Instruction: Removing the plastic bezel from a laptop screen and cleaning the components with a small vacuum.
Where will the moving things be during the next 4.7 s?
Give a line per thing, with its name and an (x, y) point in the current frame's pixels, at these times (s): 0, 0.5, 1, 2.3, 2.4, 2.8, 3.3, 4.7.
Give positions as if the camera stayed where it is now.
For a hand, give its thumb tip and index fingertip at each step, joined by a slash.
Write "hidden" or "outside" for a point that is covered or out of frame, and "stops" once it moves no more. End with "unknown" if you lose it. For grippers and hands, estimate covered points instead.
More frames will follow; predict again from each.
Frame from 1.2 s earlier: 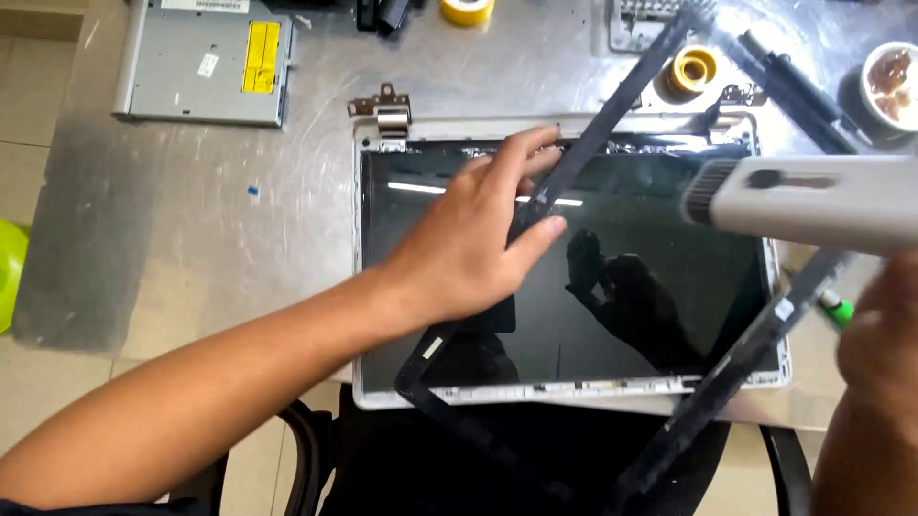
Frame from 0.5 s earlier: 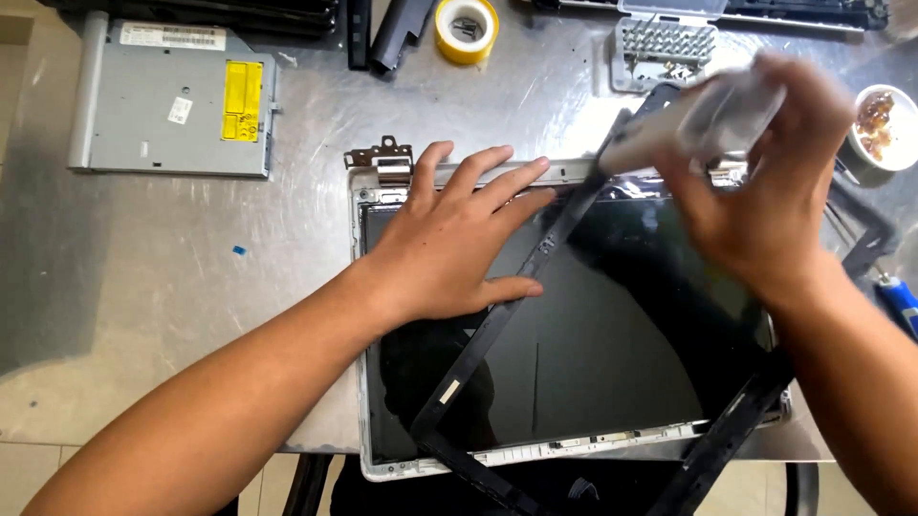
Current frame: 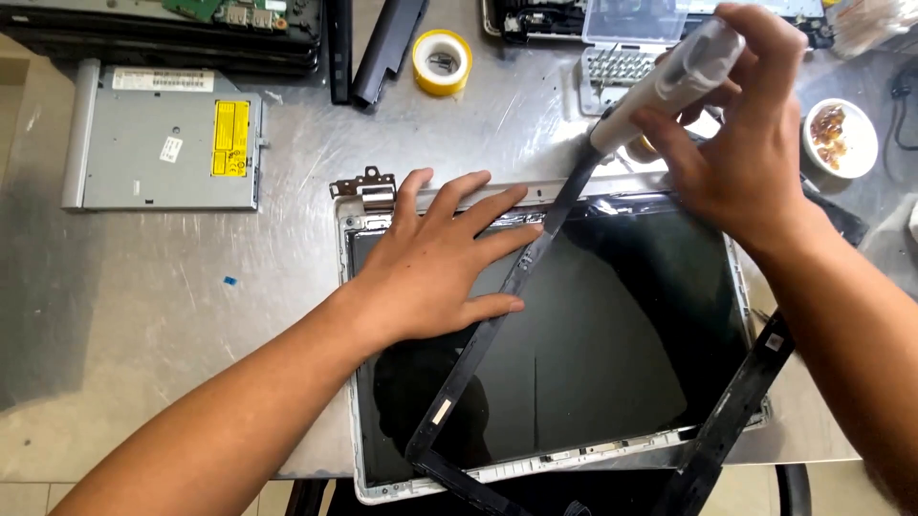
black plastic screen bezel: (631, 337) (625, 335) (624, 348) (638, 370) (644, 380) (636, 360) (627, 350) (614, 337)
small white handheld vacuum: (667, 89) (619, 144) (864, 24) outside outside outside outside outside
left hand: (519, 306)/(536, 230) (523, 304)/(545, 236) (526, 309)/(545, 240) (674, 103)/(703, 101) (678, 106)/(714, 88) (681, 71)/(727, 62) (671, 71)/(715, 62) (637, 76)/(648, 100)
right hand: (640, 109)/(724, 27) (594, 162)/(659, 76) (892, 18)/outside outside outside outside outside outside/(802, 500)

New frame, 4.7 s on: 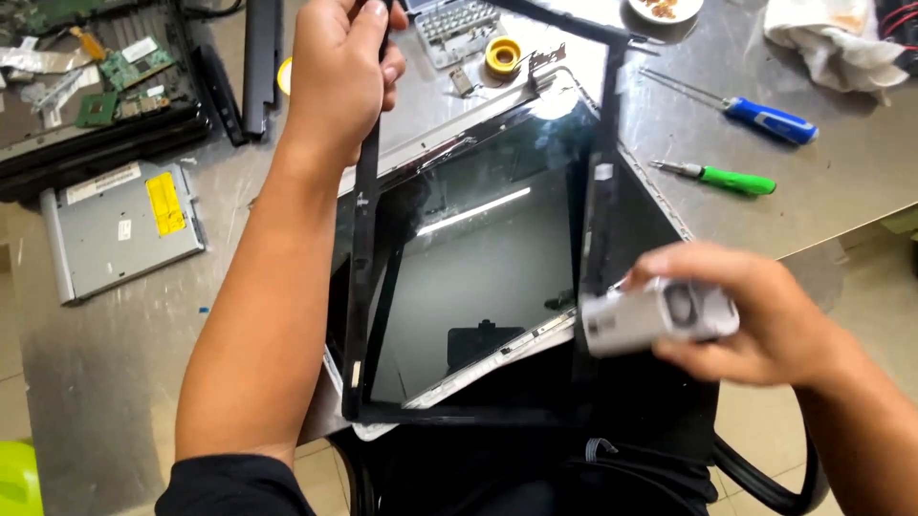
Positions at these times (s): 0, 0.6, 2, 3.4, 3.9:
black plastic screen bezel: (485, 215) (500, 182) (472, 303) (627, 241) (717, 217)
small white handheld vacuum: (657, 315) (809, 251) (793, 173) stops
left hand: (376, 6)/(395, 19) outside outside outside/(487, 491) (552, 501)/(567, 474)
right hand: (664, 351)/(651, 265) (839, 271)/(878, 265) (758, 278)/(742, 280) (837, 309)/(822, 275) (877, 313)/(871, 305)

